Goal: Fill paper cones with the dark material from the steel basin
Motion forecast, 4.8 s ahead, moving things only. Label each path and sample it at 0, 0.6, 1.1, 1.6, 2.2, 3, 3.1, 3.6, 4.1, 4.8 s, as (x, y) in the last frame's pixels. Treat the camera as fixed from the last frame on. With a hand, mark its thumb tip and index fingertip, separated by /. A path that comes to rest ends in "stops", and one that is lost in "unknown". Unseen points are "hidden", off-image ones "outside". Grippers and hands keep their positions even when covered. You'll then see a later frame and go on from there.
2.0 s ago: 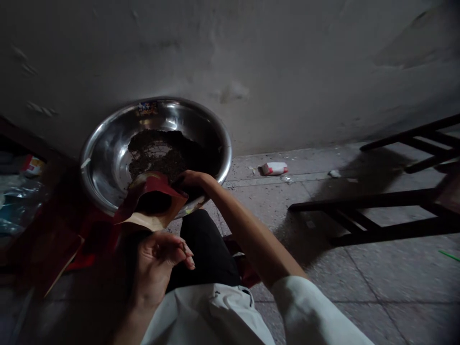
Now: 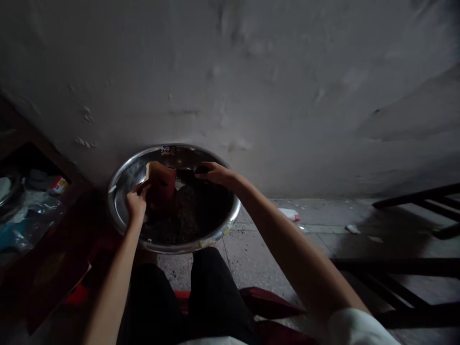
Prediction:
red paper pouch with gold emblem: (160, 187) (158, 187) (156, 190) (158, 198) (165, 220) (173, 220) (173, 219) (173, 222) (172, 222) (166, 217)
left hand: (149, 186)/(148, 184) (152, 184)/(152, 184) (144, 185)/(145, 186) (143, 190)/(144, 188) (138, 229)/(147, 227) (143, 245)/(155, 240) (143, 246)/(155, 241) (148, 245)/(159, 241) (154, 245)/(163, 245) (159, 238)/(168, 242)

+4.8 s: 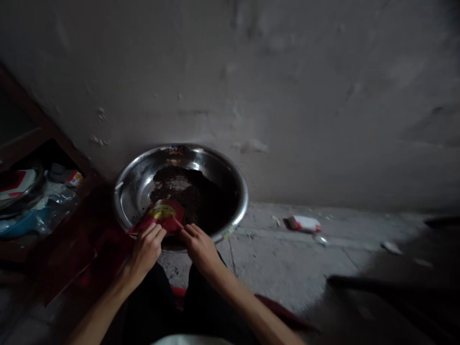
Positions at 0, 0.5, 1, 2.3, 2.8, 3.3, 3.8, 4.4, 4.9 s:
red paper pouch with gold emblem: (162, 218) (166, 216) (162, 218) (175, 222) (174, 225) (171, 225) (170, 225) (165, 231) (170, 233)
left hand: (158, 237)/(166, 242) (148, 233)/(154, 237) (135, 232)/(146, 231) (167, 230)/(161, 233) (173, 238)/(164, 238) (170, 235)/(165, 240) (164, 217)/(163, 217) (151, 211)/(148, 219) (129, 218)/(124, 212)
right hand: (182, 238)/(176, 240) (190, 235)/(182, 228) (171, 234)/(169, 229) (175, 235)/(169, 228) (180, 242)/(173, 236) (178, 244)/(170, 242) (178, 246)/(172, 244) (200, 230)/(194, 222) unknown

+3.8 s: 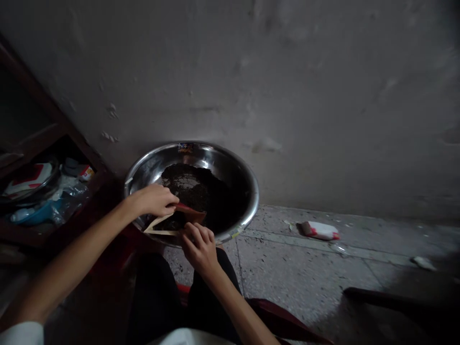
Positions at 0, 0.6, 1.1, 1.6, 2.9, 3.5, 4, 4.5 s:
red paper pouch with gold emblem: (176, 218) (171, 225) (176, 226) (176, 226) (189, 192) (182, 188) stops
left hand: (171, 210)/(169, 210) (158, 203)/(155, 211) (136, 211)/(132, 204) (135, 210)/(140, 206) (165, 194)/(168, 188) (160, 192)/(165, 195) unknown
right hand: (184, 238)/(178, 236) (206, 223)/(201, 216) unknown

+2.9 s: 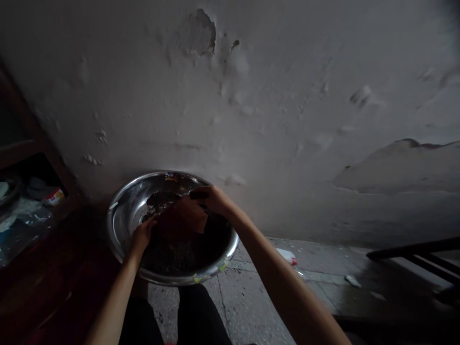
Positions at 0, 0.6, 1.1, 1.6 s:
right hand: (194, 200)/(188, 192) (189, 194)/(184, 193) (183, 262)/(181, 250) unknown

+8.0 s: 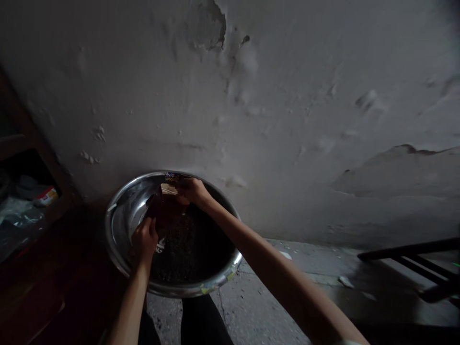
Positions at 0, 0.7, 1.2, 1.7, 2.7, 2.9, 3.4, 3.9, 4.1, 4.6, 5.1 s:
red paper pouch with gold emblem: (167, 205) (174, 215) (175, 264) (177, 264) (175, 255) (173, 258) (175, 252) (168, 251) (168, 250) (167, 252) (163, 249)
left hand: (154, 220)/(155, 227) (165, 229)/(164, 229) (138, 278)/(153, 272) (143, 266)/(151, 287) unknown
right hand: (179, 190)/(174, 188) (187, 202)/(183, 197) (212, 266)/(206, 262) (221, 268)/(212, 272) (173, 288)/(164, 275) (170, 282)/(163, 276) (171, 276)/(167, 282) (181, 274)/(172, 279) (174, 274)/(168, 277) (188, 272)/(185, 276) (190, 273)/(185, 280)

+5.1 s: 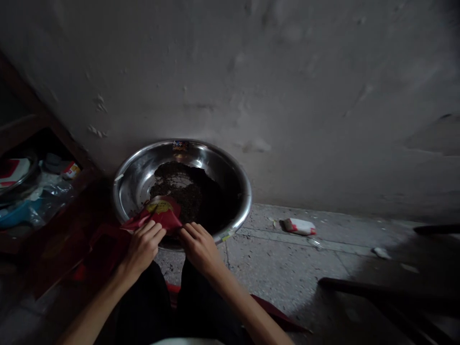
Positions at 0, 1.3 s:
left hand: (156, 234)/(165, 239) (139, 239)/(149, 239)
right hand: (182, 234)/(177, 239) (161, 237)/(159, 235)

